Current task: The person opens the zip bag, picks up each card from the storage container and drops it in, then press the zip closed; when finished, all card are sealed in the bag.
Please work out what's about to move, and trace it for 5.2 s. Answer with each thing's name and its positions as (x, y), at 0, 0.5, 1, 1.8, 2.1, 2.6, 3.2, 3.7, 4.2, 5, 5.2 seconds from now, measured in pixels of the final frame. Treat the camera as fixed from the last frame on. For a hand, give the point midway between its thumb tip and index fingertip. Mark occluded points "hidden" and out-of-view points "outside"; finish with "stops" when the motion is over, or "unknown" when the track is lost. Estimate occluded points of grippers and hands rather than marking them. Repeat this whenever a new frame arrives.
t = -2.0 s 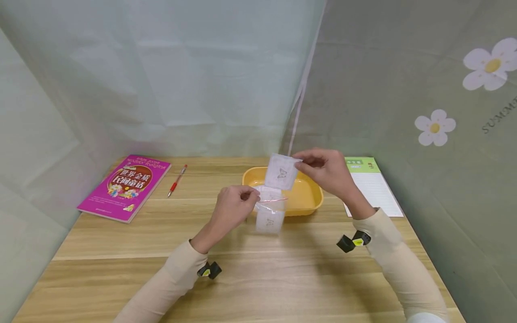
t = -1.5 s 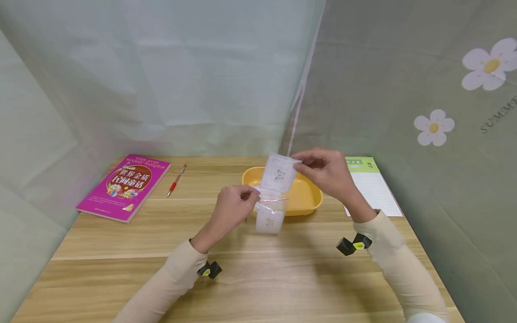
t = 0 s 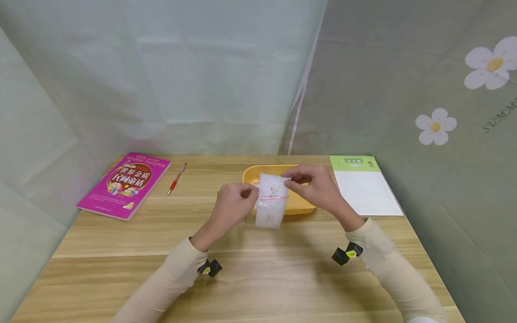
white card with drawing: (272, 192) (270, 201) (269, 208) hidden hidden hidden hidden hidden hidden hidden hidden
white card with drawing: hidden hidden hidden hidden hidden hidden hidden (271, 191) (274, 189) (278, 185) (279, 183)

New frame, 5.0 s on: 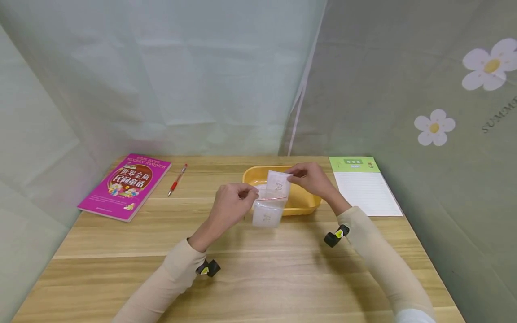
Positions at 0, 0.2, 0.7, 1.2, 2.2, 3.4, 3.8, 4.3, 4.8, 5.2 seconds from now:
white card with drawing: (278, 186) (279, 184) (280, 178) (282, 172) (276, 178) (271, 195) (270, 196) (268, 200) stops
right hand: (279, 177) (280, 175) (283, 168) (287, 163) (284, 168) (275, 184) (275, 186) (272, 191) (271, 192) (271, 196)

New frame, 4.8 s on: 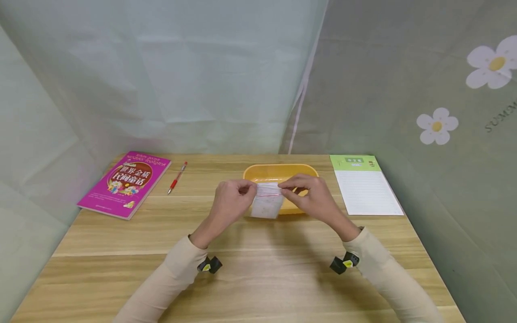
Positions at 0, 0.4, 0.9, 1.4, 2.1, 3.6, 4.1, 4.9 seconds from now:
right hand: (271, 190) (271, 195) (274, 184) (273, 180) (271, 184) (269, 185) (271, 184) (275, 180)

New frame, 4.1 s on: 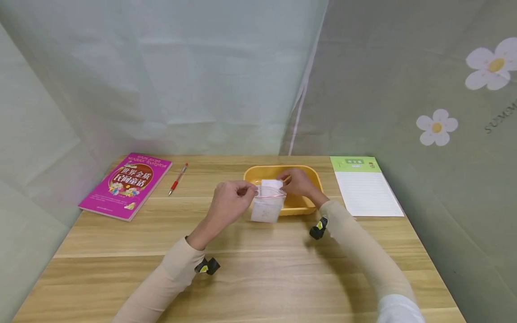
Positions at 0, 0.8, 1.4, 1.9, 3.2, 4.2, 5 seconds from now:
white card with drawing: (271, 191) (276, 192) (282, 182) (281, 178) (278, 174) (271, 185) (268, 200)
right hand: (271, 185) (275, 181) (283, 171) (285, 166) (286, 163) (276, 175) (272, 188)

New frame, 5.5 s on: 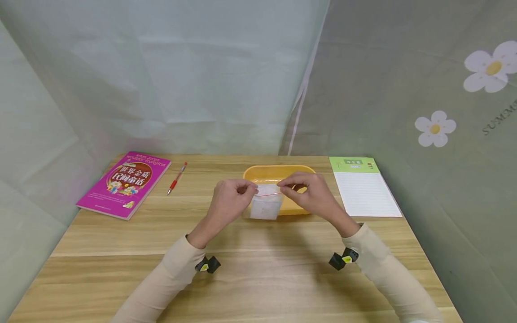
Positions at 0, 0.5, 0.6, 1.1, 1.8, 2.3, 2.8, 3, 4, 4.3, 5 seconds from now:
white card with drawing: hidden hidden hidden hidden hidden hidden (267, 191) (267, 191) (271, 193) (273, 193) (277, 186)
right hand: (271, 189) (275, 179) (276, 178) (271, 180) (266, 185) (266, 186) (267, 187) (267, 187) (270, 185) (271, 182) (278, 175)

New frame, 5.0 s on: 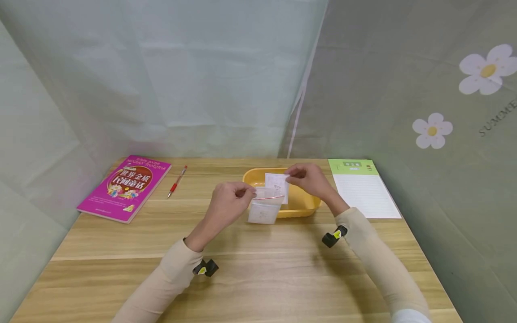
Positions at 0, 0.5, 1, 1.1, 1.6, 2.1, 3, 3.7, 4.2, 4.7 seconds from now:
white card with drawing: (276, 188) (277, 181) (279, 175) (279, 173) (279, 168) (275, 172) (272, 182) (268, 194) (266, 201) (265, 207)
right hand: (278, 177) (279, 172) (283, 165) (284, 163) (287, 158) (284, 162) (279, 172) (273, 182) (272, 188) (272, 187)

